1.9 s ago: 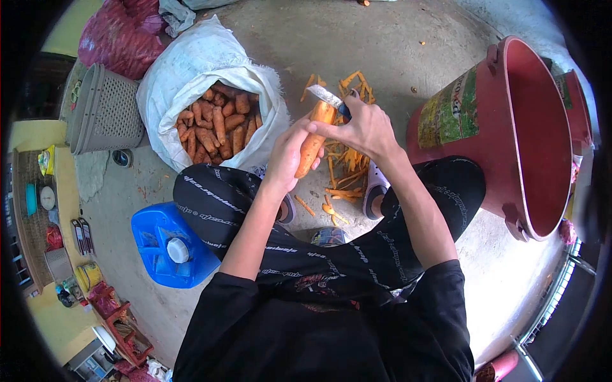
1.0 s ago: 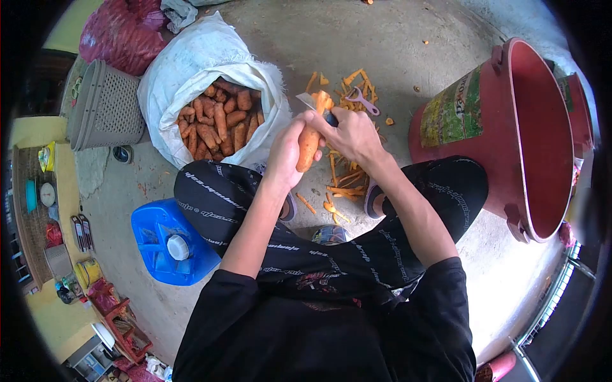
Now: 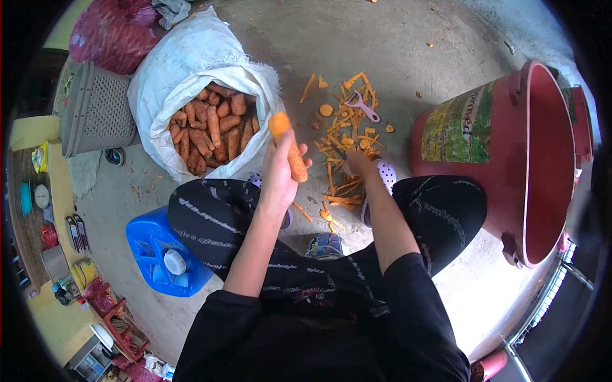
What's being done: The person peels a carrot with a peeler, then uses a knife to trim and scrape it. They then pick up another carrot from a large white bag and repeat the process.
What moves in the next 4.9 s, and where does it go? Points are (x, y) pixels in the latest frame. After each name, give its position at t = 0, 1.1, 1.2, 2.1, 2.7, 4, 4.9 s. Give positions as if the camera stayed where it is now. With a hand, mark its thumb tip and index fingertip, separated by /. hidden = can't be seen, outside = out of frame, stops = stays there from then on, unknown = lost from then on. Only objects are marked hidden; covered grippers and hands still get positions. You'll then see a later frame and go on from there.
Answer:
orange carrot: (291, 150) (313, 122) (313, 124) (321, 148) (314, 155) (327, 167) (337, 178)
blue-handled knife: (342, 156) (339, 174) stops
pink Y-shaped peeler: (361, 106) (352, 104) (350, 113) (401, 199) (342, 251) (362, 217) (386, 121)
left hand: (286, 133)/(292, 130) (323, 128)/(308, 114) (326, 135)/(315, 121) (308, 134)/(322, 123) (306, 141)/(318, 151) (315, 149)/(334, 150) (325, 164)/(348, 164)
right hand: (342, 162)/(345, 159) (356, 128)/(365, 120) (352, 135)/(360, 130) (396, 93)/(385, 86) (370, 106)/(350, 128) (359, 95)/(350, 115) (379, 70)/(375, 78)

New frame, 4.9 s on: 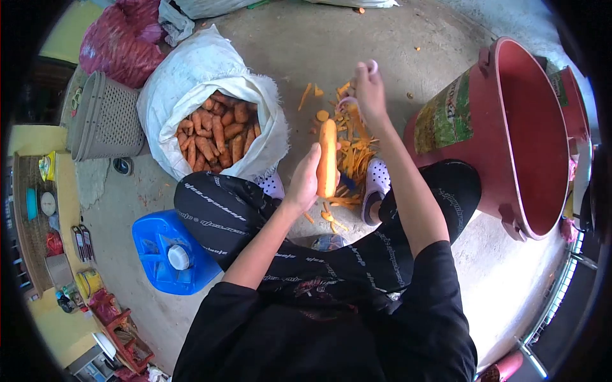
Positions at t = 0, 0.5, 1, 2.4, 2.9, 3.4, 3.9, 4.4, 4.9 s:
orange carrot: (328, 159) (307, 149) (303, 145) (318, 159) (303, 149) (302, 148) (304, 149) (333, 169) (315, 157)
pink Y-shaped peeler: (357, 93) (340, 102) (324, 142) (359, 88) (338, 121) (320, 148) (321, 141) (346, 100) (340, 97)
left hand: (316, 146)/(338, 149) (295, 135)/(314, 130) (298, 139)/(310, 130) (305, 143)/(325, 144) (295, 136)/(310, 130) (297, 139)/(310, 140) (296, 142)/(308, 134) (320, 156)/(338, 157) (303, 143)/(327, 138)
right hand: (359, 65)/(357, 73) (349, 67)/(339, 76) (335, 95)/(321, 117) (362, 60)/(357, 64) (359, 76)/(340, 92) (328, 103)/(316, 124) (330, 96)/(321, 115) (361, 66)/(352, 78) (348, 64)/(339, 69)

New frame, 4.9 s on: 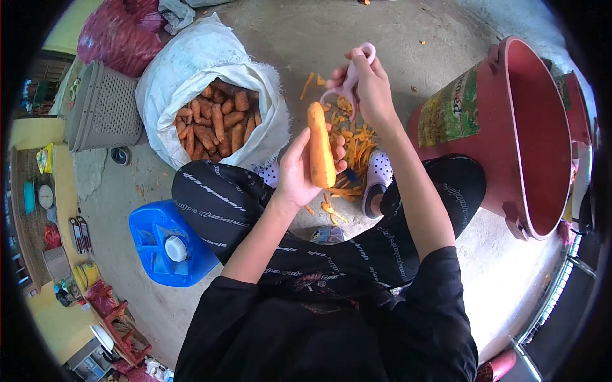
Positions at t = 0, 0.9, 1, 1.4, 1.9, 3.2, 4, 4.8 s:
orange carrot: (320, 146) (309, 138) (307, 137) (323, 152) (337, 156) (310, 134) (328, 155) (319, 140)
pink Y-shaped peeler: (348, 85) (328, 136) (327, 136) (336, 118) (368, 85) (326, 136) (362, 76) (343, 122)
left hand: (309, 131)/(334, 127) (303, 133)/(318, 126) (299, 133)/(311, 130) (309, 138)/(323, 126) (321, 139)/(349, 137) (301, 129)/(317, 121) (316, 139)/(338, 132) (305, 122)/(322, 119)
right hand: (357, 52)/(347, 57) (339, 90)/(327, 110) (335, 90)/(326, 109) (342, 72)/(335, 90) (375, 54)/(370, 63) (335, 87)/(323, 108) (364, 46)/(358, 57) (361, 78)/(345, 88)

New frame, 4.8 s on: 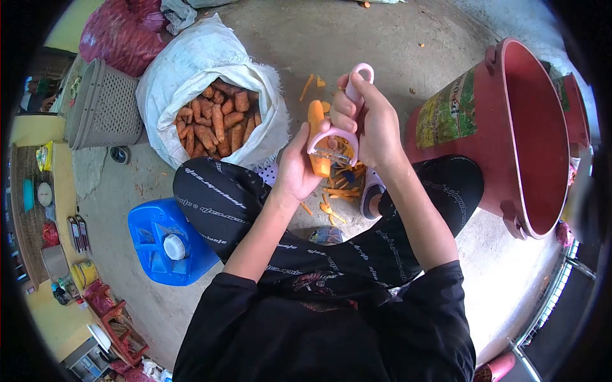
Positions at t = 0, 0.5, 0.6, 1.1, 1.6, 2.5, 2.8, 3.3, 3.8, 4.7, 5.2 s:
orange carrot: (318, 138) (310, 134) (310, 133) (322, 145) (349, 163) (327, 149) (319, 141) (333, 159) (331, 149) (324, 147) (325, 162)
pink Y-shaped peeler: (342, 119) (328, 133) (328, 133) (334, 122) (362, 84) (345, 125) (333, 137) (349, 99) (347, 79) (335, 130) (340, 111)
left hand: (305, 121)/(321, 117) (302, 127)/(319, 121) (296, 128)/(314, 123) (312, 131)/(324, 130) (335, 149)/(350, 144) (314, 134)/(332, 130) (307, 132)/(319, 134) (321, 139)/(336, 136) (320, 132)/(343, 129) (313, 135)/(322, 142) (312, 140)/(328, 140)
right hand: (359, 77)/(344, 87) (334, 90)/(325, 108) (335, 91)/(326, 109) (339, 77)/(333, 95) (378, 50)/(369, 62) (360, 76)/(345, 95) (338, 88)/(330, 107) (358, 59)/(350, 78) (341, 66)/(350, 71) (342, 82)/(332, 102) (354, 69)/(345, 88)

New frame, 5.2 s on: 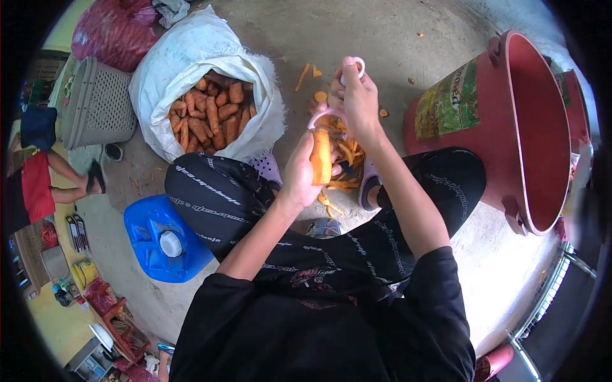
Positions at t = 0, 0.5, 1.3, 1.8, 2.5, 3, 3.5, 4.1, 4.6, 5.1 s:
orange carrot: (321, 155) (317, 148) (319, 147) (328, 155) (313, 135) (322, 151) (332, 148) (316, 137) (316, 131) (340, 148)
pink Y-shaped peeler: (338, 101) (349, 72) (332, 128) (348, 95) (350, 93) (335, 115) (352, 77) (350, 93) (329, 130) (354, 72)
left hand: (307, 132)/(324, 132) (308, 133)/(332, 132) (310, 137)/(322, 141) (316, 141)/(334, 142) (302, 126)/(322, 125) (310, 137)/(321, 135) (317, 139)/(341, 136) (305, 130)/(323, 127) (308, 131)/(320, 124) (328, 142)/(348, 137)
right hand: (351, 57)/(342, 77) (344, 57)/(345, 63) (338, 83)/(328, 102) (367, 55)/(356, 71) (366, 50)/(355, 61) (345, 69)/(335, 86) (350, 52)/(347, 63) (368, 51)/(353, 64) (334, 81)/(326, 101) (361, 41)/(354, 52)

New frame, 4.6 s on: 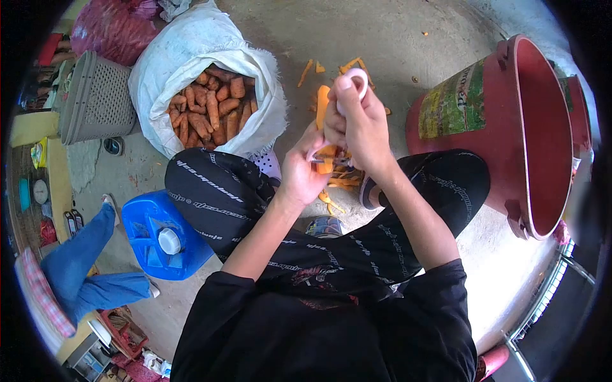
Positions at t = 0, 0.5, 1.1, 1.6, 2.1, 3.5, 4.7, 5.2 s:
orange carrot: (322, 129) (346, 147) (315, 121) (332, 145) (346, 152) (346, 154) (313, 129) (314, 129)
pink Y-shaped peeler: (338, 129) (361, 69) (335, 120) (347, 96) (368, 67) (360, 75) (328, 137) (331, 138)
left hand: (314, 128)/(327, 122) (334, 141)/(354, 136) (302, 117)/(316, 121) (316, 130)/(335, 124) (335, 142)/(357, 137) (332, 139)/(356, 147) (309, 123)/(324, 117) (304, 125)/(326, 123)
right hand: (344, 78)/(334, 98) (369, 38)/(361, 49) (351, 71)/(333, 89) (368, 49)/(353, 63) (377, 38)/(371, 45) (377, 35)/(366, 47) (334, 86)/(322, 104) (339, 84)/(330, 104)

